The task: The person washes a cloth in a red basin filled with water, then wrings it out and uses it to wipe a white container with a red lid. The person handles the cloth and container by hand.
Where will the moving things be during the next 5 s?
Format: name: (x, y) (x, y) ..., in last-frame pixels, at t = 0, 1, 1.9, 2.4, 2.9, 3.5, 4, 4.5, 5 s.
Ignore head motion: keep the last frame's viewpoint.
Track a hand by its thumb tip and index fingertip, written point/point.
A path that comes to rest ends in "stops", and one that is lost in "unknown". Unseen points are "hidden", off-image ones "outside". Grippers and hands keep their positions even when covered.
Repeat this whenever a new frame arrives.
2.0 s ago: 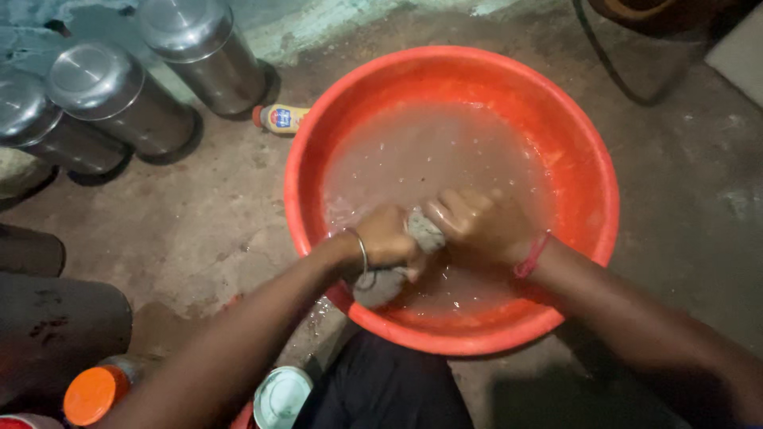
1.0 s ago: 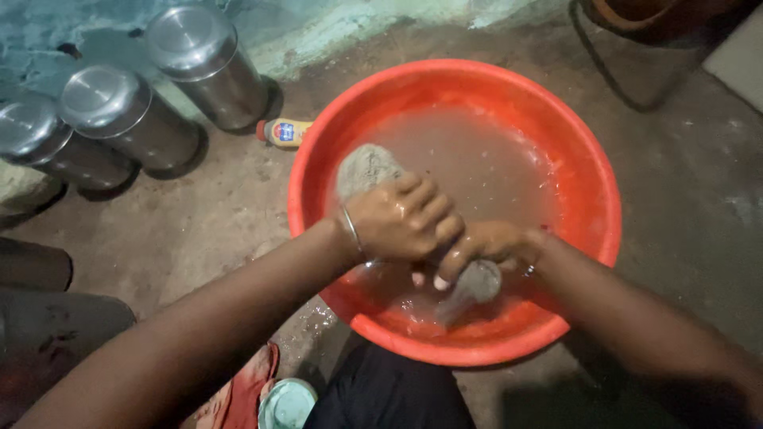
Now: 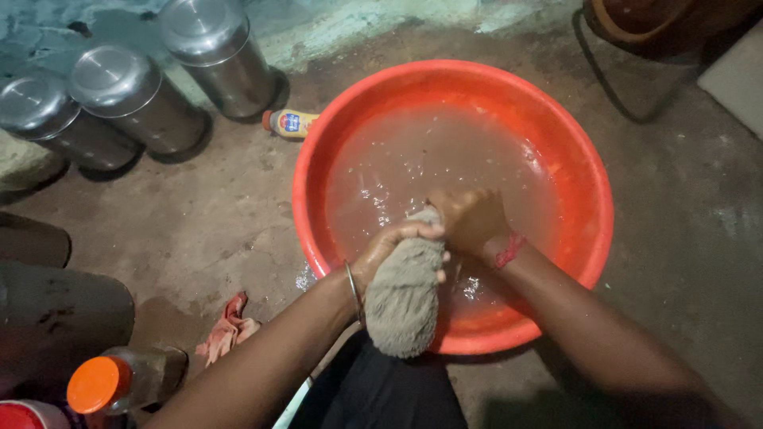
grey-beige cloth: (408, 274) outside outside outside (173, 402) (361, 410) (450, 233) (454, 260) (454, 138)
left hand: (434, 231)/(443, 241) (138, 426)/(188, 416) outside/(121, 418) outside outside/(54, 406) (275, 362)/(295, 335) (401, 147)/(400, 141) (382, 191)/(384, 180) (481, 224)/(412, 153)
right hand: (426, 216)/(440, 207) (190, 402)/(181, 372) (155, 379)/(148, 360) outside/(115, 415) (149, 403)/(122, 365) (335, 380)/(292, 362) (403, 185)/(413, 164) (404, 192)/(406, 166) (447, 37)/(486, 13)

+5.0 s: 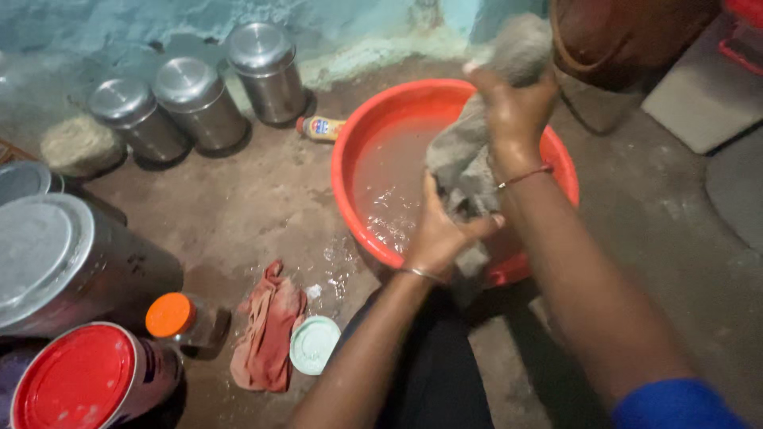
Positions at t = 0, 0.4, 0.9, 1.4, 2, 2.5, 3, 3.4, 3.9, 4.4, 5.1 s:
grey-beige cloth: (471, 149) (492, 149) (454, 165) (435, 217) (509, 261) (477, 246) (466, 225) (486, 230) (463, 231) (446, 220) (506, 264)
left hand: (490, 221)/(433, 162) (469, 205)/(470, 196) (373, 137)/(407, 132) (431, 143)/(437, 141) (455, 206)/(479, 191) (442, 201)/(445, 196) (429, 210)/(438, 178) (439, 195)/(475, 174) (421, 193)/(425, 187) (421, 212)/(431, 184) (462, 213)/(501, 197)
right hand: (473, 71)/(500, 57) (502, 110)/(502, 111) (494, 154)/(502, 133) (425, 197)/(414, 206) (474, 232)/(453, 229) (447, 216)/(451, 207) (438, 211)/(442, 191) (471, 227)/(450, 223) (443, 217)/(443, 209) (435, 212)/(434, 164) (479, 250)/(449, 249)

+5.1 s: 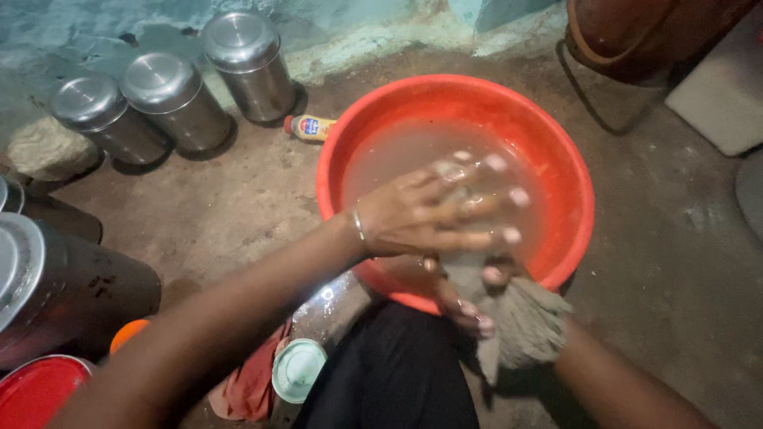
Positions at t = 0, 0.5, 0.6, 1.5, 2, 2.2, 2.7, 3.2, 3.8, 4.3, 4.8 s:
grey-beige cloth: (501, 298) (485, 287) (477, 280) (394, 235) (98, 415) outside outside outside outside (181, 411) (158, 390)
left hand: (451, 242)/(493, 228) (441, 225)/(442, 217) (436, 224)/(436, 218) (366, 256)/(367, 210) outside/(16, 391) outside outside outside outside outside outside/(115, 382)
right hand: (471, 283)/(438, 279) (438, 263)/(437, 251) (435, 254)/(436, 241) (386, 265)/(396, 212) outside/(116, 378) outside outside/(116, 406) outside/(218, 390) outside/(187, 388) (197, 372)/(187, 346) (258, 366)/(241, 339)

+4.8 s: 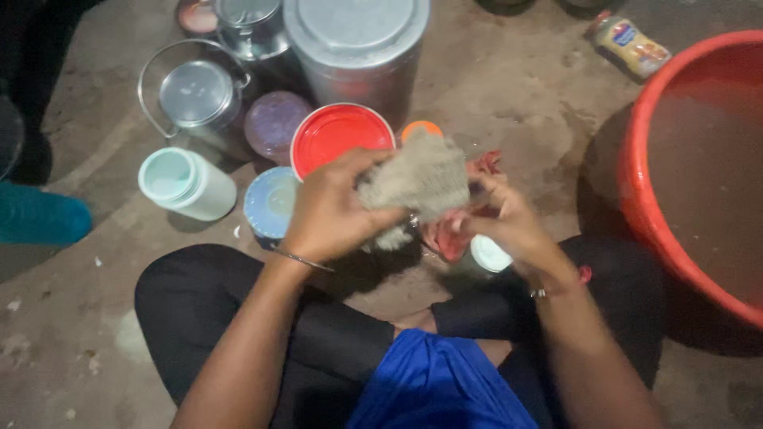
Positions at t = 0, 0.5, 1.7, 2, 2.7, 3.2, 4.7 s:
grey-beige cloth: (417, 181) (310, 127) (272, 154) (274, 158) (248, 166) (182, 142) (268, 149)
white container with red lid: (341, 141) (341, 141) (341, 141) (341, 141) (341, 141) (341, 141) (355, 151)
pale green-white round lid: (491, 251) (511, 224) (544, 205) stops
pink-red rag: (459, 220) (459, 220) (459, 199) (474, 185) (482, 199) stops
left hand: (403, 213)/(389, 150) (270, 129)/(286, 122) (229, 157)/(230, 122) (230, 167)/(234, 136) (184, 174)/(151, 135) (83, 170)/(54, 138) (348, 144)/(358, 116)
right hand: (462, 222)/(453, 190) (529, 200)/(532, 194) (448, 237)/(458, 190) (486, 198)/(509, 152) (295, 215)/(301, 167) (270, 209)/(257, 166) (383, 153)/(384, 125)

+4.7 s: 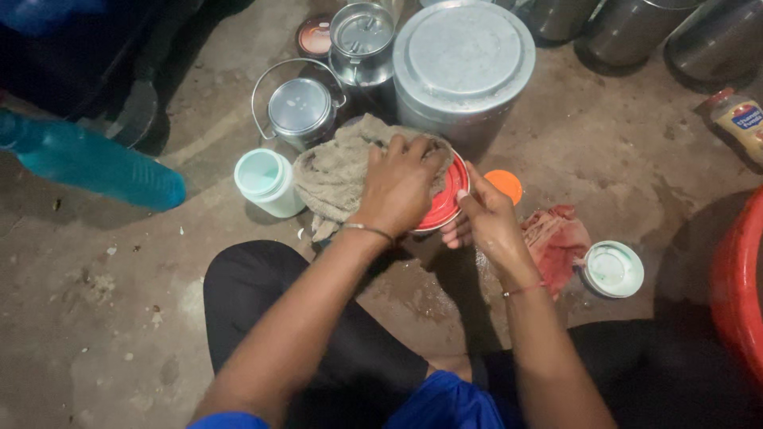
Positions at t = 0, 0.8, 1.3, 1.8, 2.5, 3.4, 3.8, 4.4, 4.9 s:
grey-beige cloth: (352, 173) (355, 174) (343, 172) (339, 199) (346, 180) (331, 165) (347, 176) (345, 203) (342, 211)
left hand: (428, 180)/(443, 155) (418, 210)/(438, 197) (422, 177)/(418, 166) (415, 191)/(404, 194) (446, 182)/(427, 144) (392, 182)/(389, 173) (430, 191)/(437, 156) (434, 193)/(416, 195) (432, 187)/(425, 157)
right hand: (460, 194)/(463, 165) (467, 189)/(460, 166) (456, 199)/(452, 169) (455, 192)/(448, 178) (455, 190)/(453, 163) (461, 190)/(462, 165) (456, 191)/(458, 164) (460, 185)/(453, 168) (459, 193)/(453, 170)

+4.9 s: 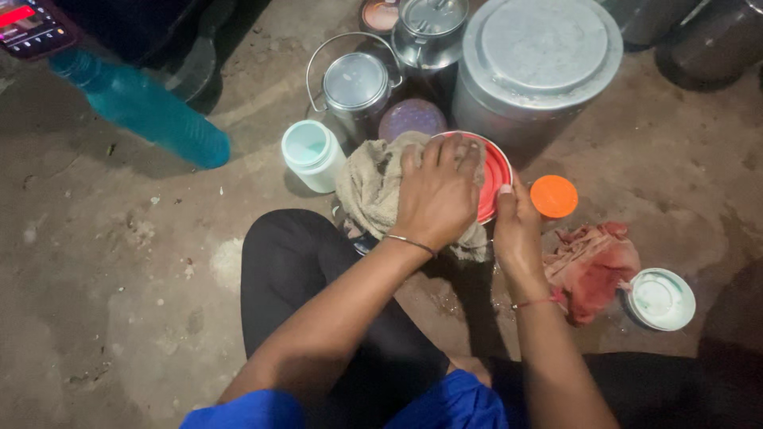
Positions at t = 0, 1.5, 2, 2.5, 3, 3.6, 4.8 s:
white container with red lid: (475, 179) (487, 177) (479, 185) (468, 197) (470, 214) (477, 248) (474, 236)
left hand: (479, 175)/(476, 144) (487, 165)/(479, 159) (480, 172)/(491, 150) (467, 167)/(447, 159) (485, 198)/(496, 168) (513, 229)/(520, 212) (479, 184)/(465, 187)
right hand: (505, 186)/(501, 162) (497, 186)/(494, 163) (498, 196)/(493, 170) (471, 227)/(489, 193) (468, 240)/(494, 197) (495, 236)/(509, 227) (503, 210)/(511, 213)

